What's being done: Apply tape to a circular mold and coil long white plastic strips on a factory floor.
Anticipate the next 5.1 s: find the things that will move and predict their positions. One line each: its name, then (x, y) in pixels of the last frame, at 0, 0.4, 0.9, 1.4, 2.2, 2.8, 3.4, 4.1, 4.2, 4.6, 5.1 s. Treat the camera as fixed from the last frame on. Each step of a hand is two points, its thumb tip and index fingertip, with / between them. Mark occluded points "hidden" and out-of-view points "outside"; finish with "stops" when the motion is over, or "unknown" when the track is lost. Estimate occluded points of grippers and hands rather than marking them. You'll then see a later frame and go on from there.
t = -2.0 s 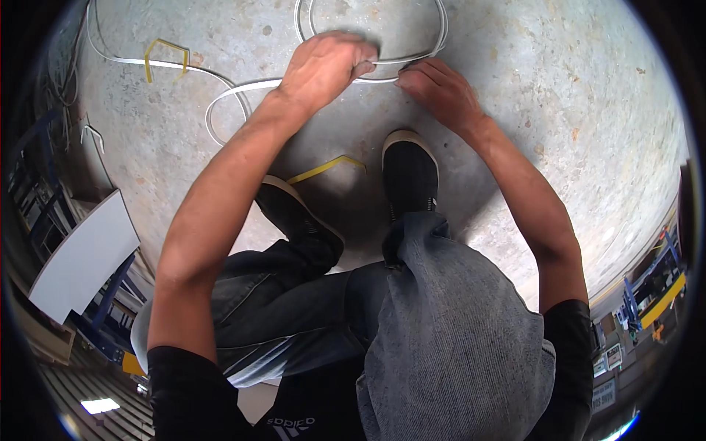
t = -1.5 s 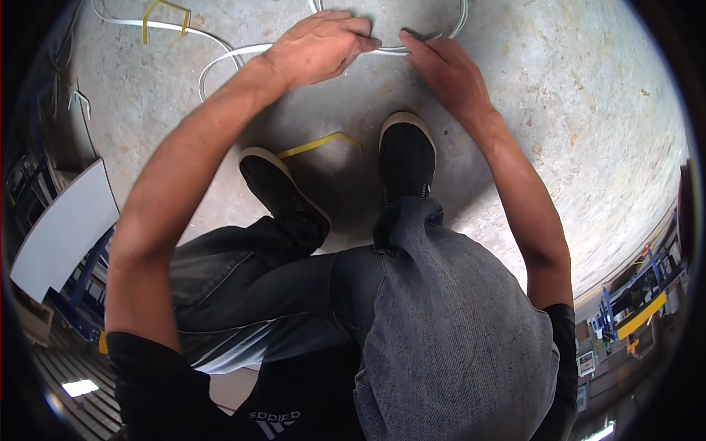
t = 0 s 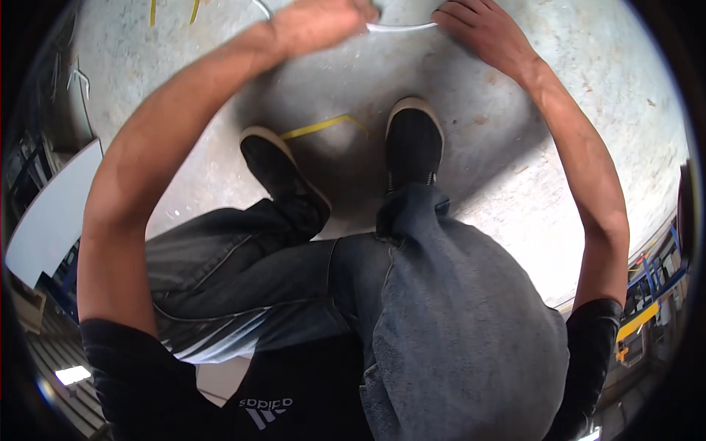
coiled white plastic strip: (399, 20) outside (421, 10) outside (443, 26) (422, 19) outside (375, 7) (379, 7) (391, 34) (400, 28)
left hand: (365, 30)/(375, 20) (411, 47)/(418, 36) (429, 41)/(429, 9) (425, 104)/(453, 67) (395, 73)/(423, 58) (490, 45)/(488, 17) (466, 8)/outside (338, 77)/(350, 49) (332, 62)/(348, 35) (428, 85)/(435, 76) (473, 46)/(472, 47)
right hand: (454, 28)/(439, 17) outside outside outside outside (343, 9)/(330, 9) (352, 61)/(354, 49) (391, 70)/(384, 67) (416, 67)/(408, 63) outside outside

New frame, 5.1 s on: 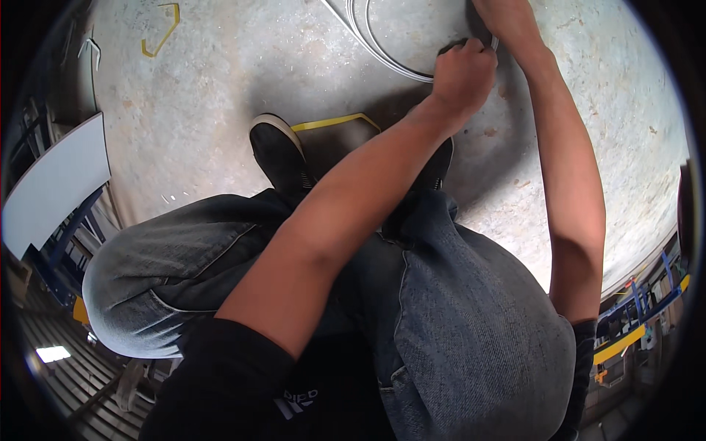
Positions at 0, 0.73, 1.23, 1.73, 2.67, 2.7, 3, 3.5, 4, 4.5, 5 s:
coiled white plastic strip: (419, 33) (454, 20) (452, 24) (423, 11) (454, 1) outside (461, 3) outside outside (442, 15) (444, 4)
left hand: (489, 58)/(487, 59) (339, 52)/(364, 45) (354, 65)/(380, 57) (368, 47)/(391, 42) (456, 70)/(465, 61) (453, 71)/(462, 62) (467, 69)/(474, 47) (458, 71)/(472, 45) (334, 35)/(358, 13) (421, 80)/(430, 75) (443, 74)/(445, 70)
right hand: outside outside outside outside outside outside (399, 10)/(404, 1) (364, 5)/(379, 0) (420, 53)/(414, 49) (514, 55)/(496, 41) (492, 35)/(515, 35)

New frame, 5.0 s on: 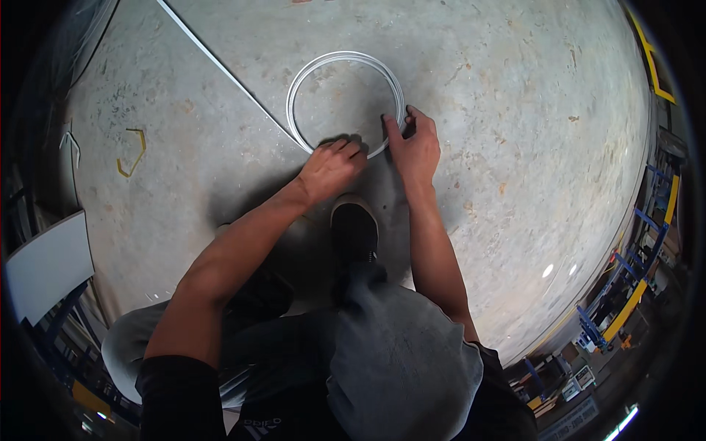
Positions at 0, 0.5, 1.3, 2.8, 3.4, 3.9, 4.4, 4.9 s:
coiled white plastic strip: (345, 106) (340, 113) (325, 127) (323, 123) (319, 115) stops
left hand: (357, 164)/(358, 161) (350, 170)/(351, 167) (389, 122)/(393, 132) (358, 135)/(350, 143) (316, 142)/(311, 150) outside (493, 389)/(497, 379) (543, 365)/(547, 342)
right hand: (390, 117)/(411, 108) (392, 110)/(400, 112) (380, 131)/(391, 132) (370, 135)/(387, 144) (384, 154)/(405, 167) outside/(323, 434) outside (480, 430)/(467, 432)

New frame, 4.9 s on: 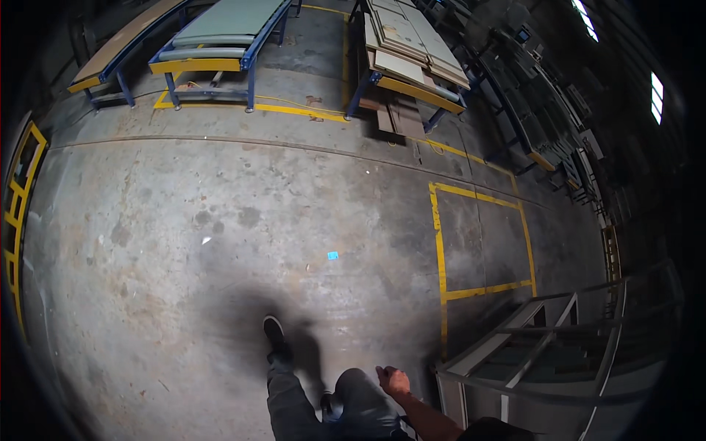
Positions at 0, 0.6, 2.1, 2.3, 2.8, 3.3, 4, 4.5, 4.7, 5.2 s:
roll of yellow masking tape: hidden (390, 19) (317, 159) (286, 259) outside outside outside outside outside outside
left hand: (267, 433)/(258, 432) (308, 181)/(303, 177) (341, 171)/(316, 197) (316, 273)/(288, 308) outside outside outside outside stops
right hand: (376, 368)/(382, 375) (377, 173)/(380, 168) (329, 159)/(328, 163) (300, 240)/(299, 248) (276, 430)/(274, 430) outside outside outside outside outside

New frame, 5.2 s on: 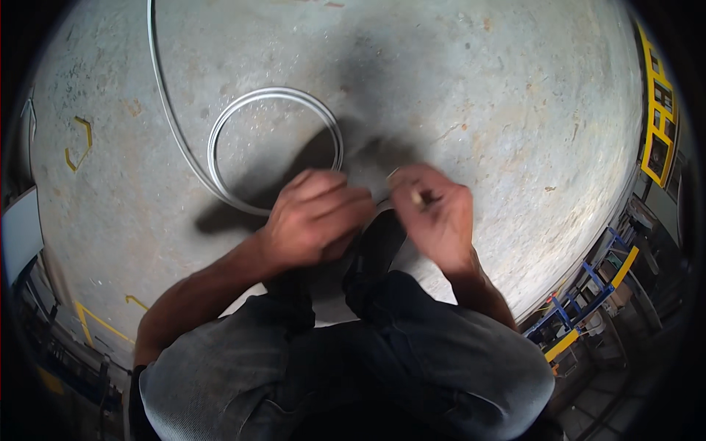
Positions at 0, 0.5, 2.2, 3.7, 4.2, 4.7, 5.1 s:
coiled white plastic strip: (275, 151) (275, 151) (276, 153) (304, 152) (312, 161) (345, 176) (354, 198)
roll of yellow masking tape: (413, 192) (429, 139) stops
small piece of masking tape: hidden (302, 169) (362, 122) (393, 149) (365, 129) (369, 124) (383, 132)
left hand: (352, 215)/(364, 206) (299, 174)/(300, 165) (333, 189)/(321, 179) (369, 151)/(384, 163) (359, 143)/(368, 140) (361, 148)/(364, 135) (364, 157)/(365, 140)
right hand: (406, 186)/(405, 182) (401, 147)/(408, 117) (340, 176)/(366, 131) (404, 159)/(406, 144) (369, 141)/(369, 131) (369, 129)/(370, 132) (351, 128)/(393, 115)

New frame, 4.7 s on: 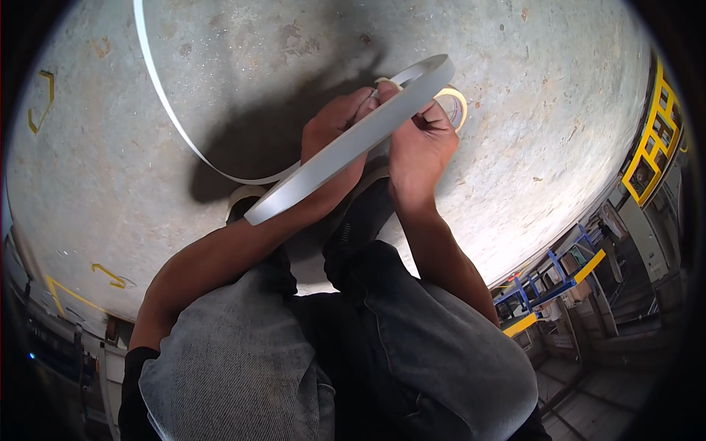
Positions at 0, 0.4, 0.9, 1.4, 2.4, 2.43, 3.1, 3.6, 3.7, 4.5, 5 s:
coiled white plastic strip: (347, 138) (353, 163) (320, 119) (306, 116) (304, 145) (304, 145) (293, 140) (274, 112) (269, 111) (288, 81) (282, 89)
small piece of masking tape: (387, 84) (397, 94) (399, 77) (383, 77) (410, 122) (410, 122) (407, 118) (385, 104) (382, 99) hidden hidden
left hand: (369, 108)/(372, 94) (372, 119)/(374, 99) (369, 101)/(376, 88) (367, 99)/(380, 91) (387, 136)/(400, 144) (388, 136)/(400, 144) (384, 134)/(398, 139) (374, 125)/(395, 132) (370, 119)/(394, 126) (365, 92)/(381, 108) (359, 109)/(368, 126)
right hand: (387, 89)/(386, 93) (363, 84)/(409, 77) (378, 81)/(375, 92) (362, 92)/(396, 57) (390, 155)/(377, 124) (389, 156)/(376, 125) (390, 138)/(380, 112) (379, 118)/(363, 92) (370, 117)/(352, 93) (373, 98)/(355, 90) (349, 104)/(339, 98)

